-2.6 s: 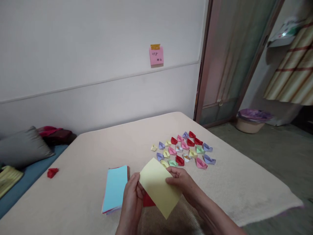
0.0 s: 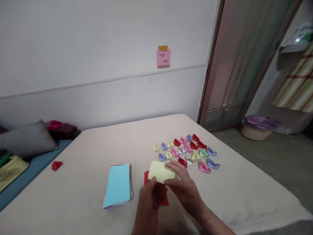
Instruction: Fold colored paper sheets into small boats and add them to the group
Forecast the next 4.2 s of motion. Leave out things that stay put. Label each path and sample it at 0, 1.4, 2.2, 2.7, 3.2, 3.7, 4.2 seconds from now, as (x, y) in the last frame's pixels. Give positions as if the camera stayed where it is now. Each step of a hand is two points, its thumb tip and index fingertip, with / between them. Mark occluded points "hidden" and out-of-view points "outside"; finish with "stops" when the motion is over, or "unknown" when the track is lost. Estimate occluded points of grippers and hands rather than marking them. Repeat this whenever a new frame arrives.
left hand: (157, 176)/(164, 183) (153, 180)/(155, 176) (153, 176)/(153, 174) (156, 177)/(156, 187) (160, 178)/(166, 186) (166, 181)/(168, 187) (165, 180)/(167, 191)
right hand: (171, 180)/(165, 183) (171, 176)/(174, 161) (169, 175)/(174, 158) (168, 183)/(164, 179) (168, 175)/(171, 180) (168, 177)/(171, 166) (166, 179)/(169, 182)

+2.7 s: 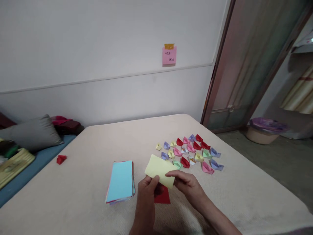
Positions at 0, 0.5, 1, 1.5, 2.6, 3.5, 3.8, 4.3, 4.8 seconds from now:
pale yellow paper sheet: (161, 170) (164, 169) (165, 172) (165, 171) (165, 174) (167, 171) stops
left hand: (160, 174)/(160, 184) (164, 176)/(170, 184) (169, 178)/(172, 184) (169, 178)/(170, 188) (157, 178)/(159, 173) (162, 179)/(161, 171) (164, 180)/(163, 172) (161, 179)/(164, 180) (163, 182)/(166, 177)
right hand: (172, 181)/(167, 176) (172, 173)/(175, 178) (172, 175)/(175, 165) (169, 176)/(173, 180) (169, 184)/(167, 162) (170, 175)/(173, 178) (171, 174)/(177, 176) (174, 181)/(174, 184) (172, 182)/(172, 181)

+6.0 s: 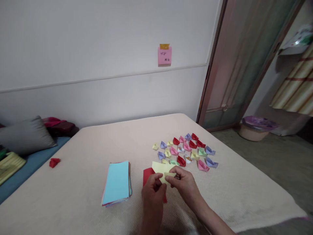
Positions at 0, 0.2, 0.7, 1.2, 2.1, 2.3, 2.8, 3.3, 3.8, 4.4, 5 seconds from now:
pale yellow paper sheet: (164, 171) (164, 171) (165, 171) (162, 170) (162, 170) (163, 171) (159, 174) (160, 175) (158, 174) (156, 175) (158, 176)
left hand: (166, 182)/(164, 176) (166, 183)/(165, 178) (166, 183)/(165, 180) (164, 181)/(162, 182) (163, 179)/(154, 172) (164, 180)/(147, 164) (163, 178)/(151, 165) (164, 180)/(159, 168) (162, 179)/(158, 167) (158, 177)/(155, 169) (162, 178)/(160, 173)
right hand: (166, 176)/(170, 178) (166, 176)/(169, 170) (170, 171)/(173, 161) (169, 171)/(169, 163) (170, 173)/(171, 169) (169, 175)/(171, 167) (169, 179)/(165, 169) (167, 178)/(166, 174) (167, 180)/(161, 179) (172, 168)/(172, 174) (164, 176)/(168, 185)

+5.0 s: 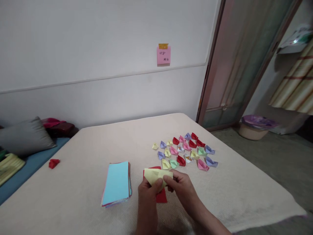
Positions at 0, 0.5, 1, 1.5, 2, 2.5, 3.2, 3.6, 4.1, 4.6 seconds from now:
pale yellow paper sheet: (158, 176) (163, 178) (162, 181) (162, 181) (164, 179) (163, 179) (164, 179) stops
left hand: (162, 178)/(160, 173) (157, 175)/(145, 163) (157, 181)/(152, 179) (156, 181)/(157, 180) (153, 178)/(154, 175) (155, 179)/(154, 179) (160, 180)/(152, 169) (161, 181)/(153, 168) (161, 180)/(152, 168) (152, 175)/(144, 167)
right hand: (164, 176)/(168, 184) (168, 175)/(167, 163) (168, 179)/(165, 172) (169, 177)/(165, 177) (170, 175)/(168, 174) (170, 175)/(167, 175) (169, 178)/(166, 162) (169, 179)/(167, 161) (168, 179)/(167, 161) (170, 177)/(169, 161)

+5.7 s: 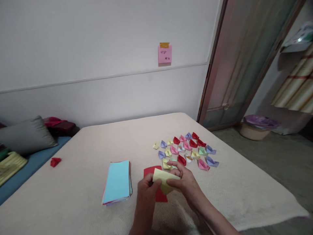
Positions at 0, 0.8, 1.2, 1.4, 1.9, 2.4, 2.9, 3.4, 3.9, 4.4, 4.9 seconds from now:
pale yellow paper sheet: (165, 180) (167, 189) (166, 184) (165, 184) (164, 185) (164, 184) (164, 183) (163, 187) (166, 195) (166, 196) (167, 192)
left hand: (163, 178)/(164, 179) (163, 178)/(161, 179) (157, 177)/(158, 174) (156, 177)/(157, 173) (155, 177)/(158, 176) (156, 179)/(158, 174) (156, 178)/(159, 176) (155, 176)/(157, 181) (158, 179)/(155, 176) (162, 184)/(157, 174) (163, 182)/(160, 179)
right hand: (169, 181)/(167, 164) (164, 187)/(161, 177) (164, 182)/(161, 173) (164, 182)/(161, 175) (163, 182)/(160, 181) (162, 182)/(160, 179) (161, 181)/(159, 179) (162, 186)/(158, 179) (165, 192)/(160, 179) (163, 193)/(160, 180) (165, 190)/(162, 178)

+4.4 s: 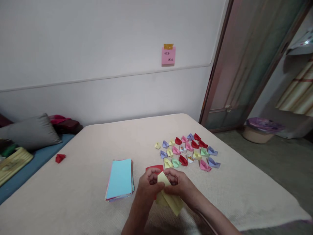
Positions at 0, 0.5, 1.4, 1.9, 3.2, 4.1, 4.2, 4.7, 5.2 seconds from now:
pale yellow paper sheet: (168, 194) (169, 190) (161, 177) (159, 175) (162, 177) (161, 176) stops
left hand: (164, 182)/(160, 172) (165, 180)/(162, 177) (162, 177)/(162, 175) (160, 176)/(161, 171) (165, 177)/(166, 175) (165, 176)/(165, 175) (165, 175)/(165, 175) (164, 177)/(164, 174) (163, 176)/(162, 175)
right hand: (165, 191)/(162, 178) (167, 187)/(164, 176) (170, 178)/(169, 166) (171, 173)/(171, 164) (167, 178)/(167, 169) (166, 173)/(170, 179) (168, 171)/(171, 180) (170, 173)/(172, 171) (170, 176)/(168, 177)

